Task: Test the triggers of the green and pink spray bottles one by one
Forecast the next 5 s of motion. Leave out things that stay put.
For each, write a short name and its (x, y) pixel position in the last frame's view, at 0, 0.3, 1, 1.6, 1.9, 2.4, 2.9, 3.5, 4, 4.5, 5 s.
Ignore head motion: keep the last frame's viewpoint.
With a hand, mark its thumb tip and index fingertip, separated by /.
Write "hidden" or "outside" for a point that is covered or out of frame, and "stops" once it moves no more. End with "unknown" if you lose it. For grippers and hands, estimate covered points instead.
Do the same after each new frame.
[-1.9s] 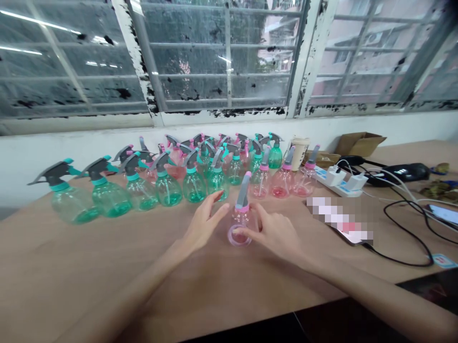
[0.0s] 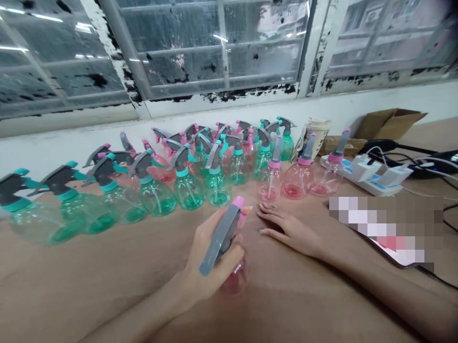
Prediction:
left hand: (239, 236)/(252, 206) (244, 235)/(253, 224) (244, 231)/(247, 212) (242, 232)/(247, 217) (241, 233)/(242, 234) (240, 231)/(247, 211) (241, 232)/(246, 213) (241, 231)/(242, 230) (240, 230)/(245, 213) (241, 231)/(248, 212) (243, 231)/(245, 224)

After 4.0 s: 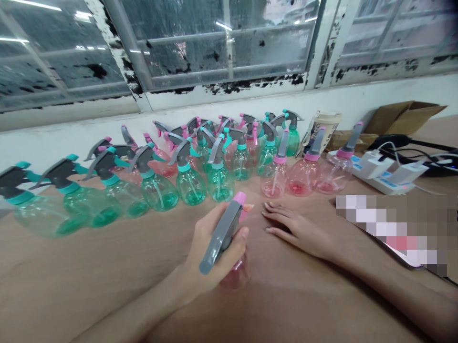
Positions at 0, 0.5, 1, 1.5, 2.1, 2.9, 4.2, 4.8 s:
pink spray bottle: (232, 252) (232, 252) (231, 252) (233, 248) (235, 251) (250, 176) (247, 171) (247, 171)
pink spray bottle: (275, 173) (275, 173) (275, 173) (275, 173) (275, 173) (275, 173) (271, 237) (244, 298)
left hand: (244, 227)/(249, 210) (244, 229)/(252, 209) (246, 229)/(249, 222) (250, 228)/(249, 208) (247, 249)/(240, 204) (200, 246)/(204, 243) (213, 250)/(213, 234) (244, 244)/(243, 214)
right hand: (270, 231)/(260, 214) (270, 231)/(260, 214) (270, 231)/(261, 214) (269, 232)/(262, 215) (224, 300)/(233, 241) (247, 188)/(257, 174) (267, 234)/(285, 215) (233, 305)/(248, 260)

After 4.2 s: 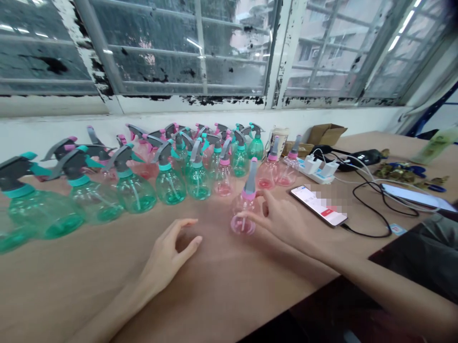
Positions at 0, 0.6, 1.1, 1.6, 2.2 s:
pink spray bottle: (245, 209) (230, 239) (230, 203) (236, 191) (233, 196)
left hand: (198, 236)/(197, 225) (225, 218)/(223, 197) (223, 199)/(228, 187) (231, 188)/(230, 196) (229, 195)/(228, 190)
right hand: (242, 213)/(255, 201) (219, 266)/(229, 237) (252, 203)/(247, 198) (249, 203)/(245, 196) (250, 206)/(245, 194)

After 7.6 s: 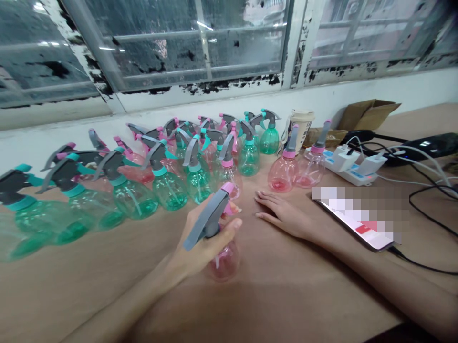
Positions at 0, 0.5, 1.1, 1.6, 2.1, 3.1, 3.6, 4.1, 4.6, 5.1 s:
pink spray bottle: (221, 243) (221, 247) (221, 251) (245, 223) (257, 179) (255, 171) stops
pink spray bottle: (283, 169) (283, 169) (283, 169) (283, 169) (283, 169) (283, 169) (288, 169) (284, 221) (244, 249) (227, 250)
right hand: (258, 217)/(253, 199) (257, 220)/(252, 202) (208, 308)/(216, 236) (240, 237)/(245, 205) (259, 188)/(265, 173) (295, 169)/(304, 157) (281, 168)/(293, 154) (270, 231)/(280, 207) (236, 276)/(243, 230) (259, 195)/(270, 171)

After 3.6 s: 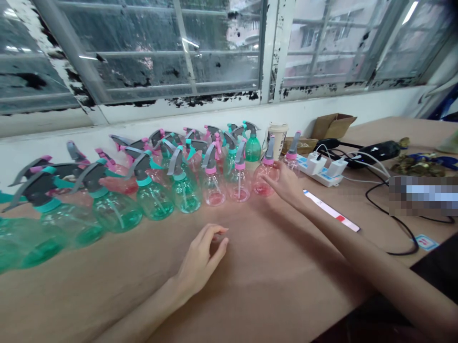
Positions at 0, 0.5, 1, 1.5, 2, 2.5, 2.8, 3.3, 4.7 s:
pink spray bottle: (266, 175) (259, 220) (224, 248) (208, 249) (206, 247) (204, 248) (207, 249) (210, 246) (210, 244)
left hand: (225, 239)/(227, 235) (244, 239)/(235, 208) (230, 223)/(232, 202) (220, 222)/(222, 202) (219, 224)/(222, 205) (221, 228)/(219, 226) (225, 230)/(232, 212) (223, 233)/(229, 202) (224, 227)/(226, 216)
right hand: (262, 175)/(272, 162) (251, 232)/(261, 210) (220, 277)/(227, 233) (243, 201)/(254, 177) (246, 208)/(253, 192) (249, 213)/(255, 197) (248, 217)/(254, 199) (248, 219)/(253, 201) (242, 243)/(238, 215)

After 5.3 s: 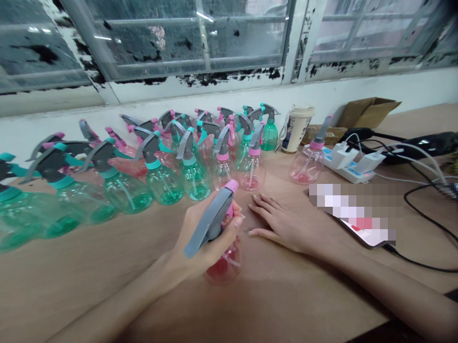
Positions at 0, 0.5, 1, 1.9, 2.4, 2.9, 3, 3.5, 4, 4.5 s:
pink spray bottle: (220, 244) (222, 241) (222, 241) (222, 241) (221, 241) (217, 245) (217, 242) (219, 243) (218, 244) (232, 233)
left hand: (238, 218)/(237, 216) (236, 219)/(240, 199) (237, 219)/(240, 206) (239, 220)/(240, 205) (239, 222)/(237, 206) (238, 221)/(235, 221) (239, 219)/(238, 210) (236, 221)/(237, 200) (239, 222)/(237, 200) (248, 248)/(235, 185)

